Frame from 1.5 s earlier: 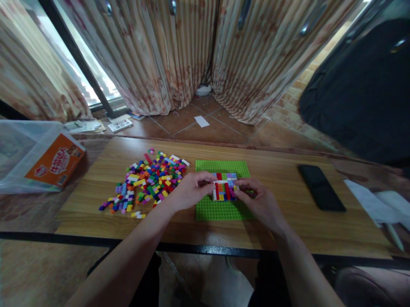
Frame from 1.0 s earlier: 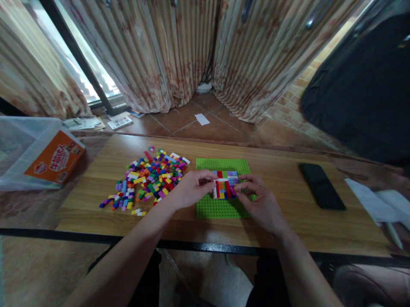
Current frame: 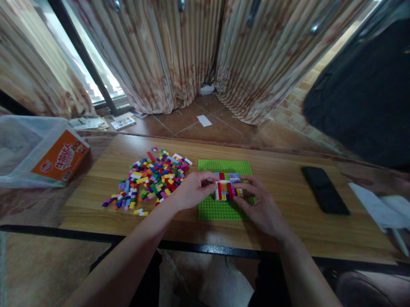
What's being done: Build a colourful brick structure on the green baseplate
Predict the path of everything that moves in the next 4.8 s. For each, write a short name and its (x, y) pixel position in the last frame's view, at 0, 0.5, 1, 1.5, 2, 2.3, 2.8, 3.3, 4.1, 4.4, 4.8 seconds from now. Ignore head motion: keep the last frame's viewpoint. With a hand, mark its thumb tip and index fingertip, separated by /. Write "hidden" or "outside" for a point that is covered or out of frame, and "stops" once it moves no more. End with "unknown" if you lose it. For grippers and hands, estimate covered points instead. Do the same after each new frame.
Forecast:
left hand: (217, 187)/(221, 186) (217, 187)/(221, 186) (217, 187)/(221, 188) (217, 187)/(221, 188) (229, 202)/(234, 195) (230, 203)/(235, 194) (231, 204)/(233, 196) (234, 203)/(232, 198) (175, 170)/(184, 170) (168, 181)/(176, 177) (174, 182)/(178, 182)
right hand: (235, 195)/(231, 189) (236, 195)/(231, 191) (235, 195)/(232, 190) (236, 194)/(233, 191) (238, 195)/(233, 190) (237, 195)/(233, 188) (236, 188)/(239, 189) (236, 188)/(239, 186) (238, 186)/(238, 185) stops

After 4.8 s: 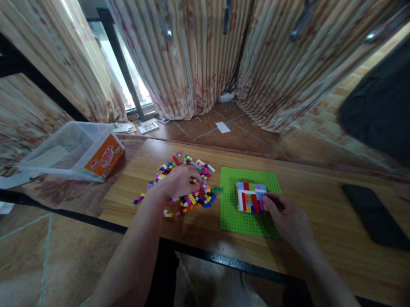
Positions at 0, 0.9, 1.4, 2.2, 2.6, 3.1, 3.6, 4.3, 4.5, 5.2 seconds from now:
small yellow brick: hidden (233, 185) (254, 200) (260, 202) (259, 203) (259, 203) (259, 203) (259, 201) stops
left hand: (197, 186)/(201, 187) (235, 189)/(236, 185) (261, 202)/(265, 193) (240, 192)/(244, 189) stops
right hand: (263, 197)/(262, 196) (274, 192)/(268, 190) (255, 207)/(251, 199) (261, 205)/(258, 201) (263, 206)/(256, 200) (263, 207)/(257, 199) (261, 206)/(255, 200) (260, 203)/(256, 198) (264, 202)/(260, 194) (258, 196)/(261, 185)

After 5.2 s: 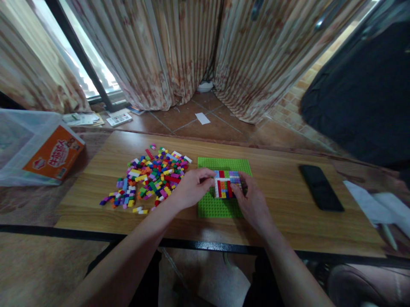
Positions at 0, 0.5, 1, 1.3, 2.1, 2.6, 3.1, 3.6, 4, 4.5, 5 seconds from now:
long white brick: (188, 159) (188, 159) (188, 159) (188, 159) (188, 159) (188, 159) (190, 159) (196, 163) (199, 170) (195, 174) (195, 174)
left hand: (213, 181)/(218, 180) (203, 170)/(204, 167) (171, 163)/(174, 164) (166, 174)/(172, 170) (165, 171)/(175, 170) (163, 162)/(173, 159) (187, 162)/(191, 163) (194, 165)/(198, 167) (196, 171)/(201, 173) (165, 158)/(175, 159) (159, 175)/(168, 171)
right hand: (233, 183)/(236, 173) (248, 175)/(243, 172) (250, 176)/(245, 176) (245, 179)/(241, 178) (243, 180)/(240, 181) (242, 182)/(239, 182) stops

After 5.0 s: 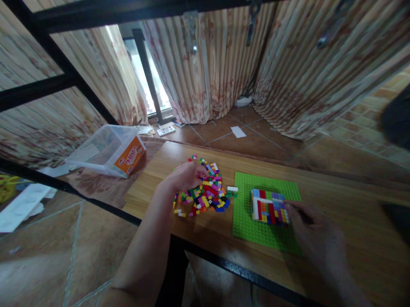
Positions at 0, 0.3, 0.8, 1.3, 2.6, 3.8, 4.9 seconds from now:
dark blue brick: (220, 210) (220, 210) hidden hidden hidden (263, 199) (263, 201)
left hand: (198, 183)/(206, 180) (220, 196)/(226, 193) (224, 203)/(228, 204) (216, 199)/(228, 200) (224, 201)/(231, 204) (253, 200)/(258, 203) (253, 202)/(261, 203)
right hand: (287, 207)/(283, 206) (287, 205)/(282, 205) (288, 204)/(280, 204) (287, 205)/(281, 205) (286, 205)/(279, 205) (268, 204)/(263, 201) (269, 201)/(267, 200)

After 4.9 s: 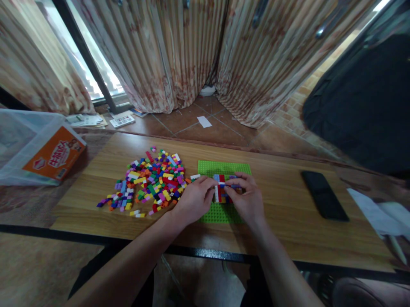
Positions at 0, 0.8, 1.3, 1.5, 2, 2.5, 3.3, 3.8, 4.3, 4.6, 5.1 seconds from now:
long blue brick: (186, 201) (186, 201) (186, 201) (186, 201) (184, 207) (214, 194) (223, 189) stops
left hand: (213, 189)/(220, 188) (211, 192)/(223, 189) (205, 185)/(218, 175) (190, 167)/(200, 160) (182, 164)/(191, 158) (199, 183)/(202, 183) (202, 193)/(209, 190) (206, 193)/(214, 191) (207, 193)/(216, 191) stops
right hand: (227, 185)/(225, 184) (230, 184)/(227, 183) (234, 184)/(232, 181) (210, 205)/(204, 202) (188, 207)/(185, 204) (215, 196)/(214, 195) (226, 189)/(223, 188) stops

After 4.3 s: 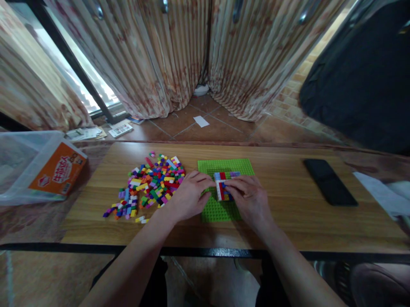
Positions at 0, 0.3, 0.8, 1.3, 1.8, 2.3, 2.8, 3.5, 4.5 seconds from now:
left hand: (210, 192)/(218, 189) (211, 192)/(220, 189) (210, 192)/(219, 188) (211, 194)/(221, 188) (211, 194)/(223, 187) (211, 194)/(226, 187) (213, 193)/(226, 188) (200, 183)/(208, 182) (179, 196)/(188, 199)
right hand: (228, 184)/(223, 185) (228, 185)/(223, 185) (228, 186)/(223, 186) (229, 186)/(224, 186) (228, 186)/(223, 185) (234, 184)/(231, 183) stops

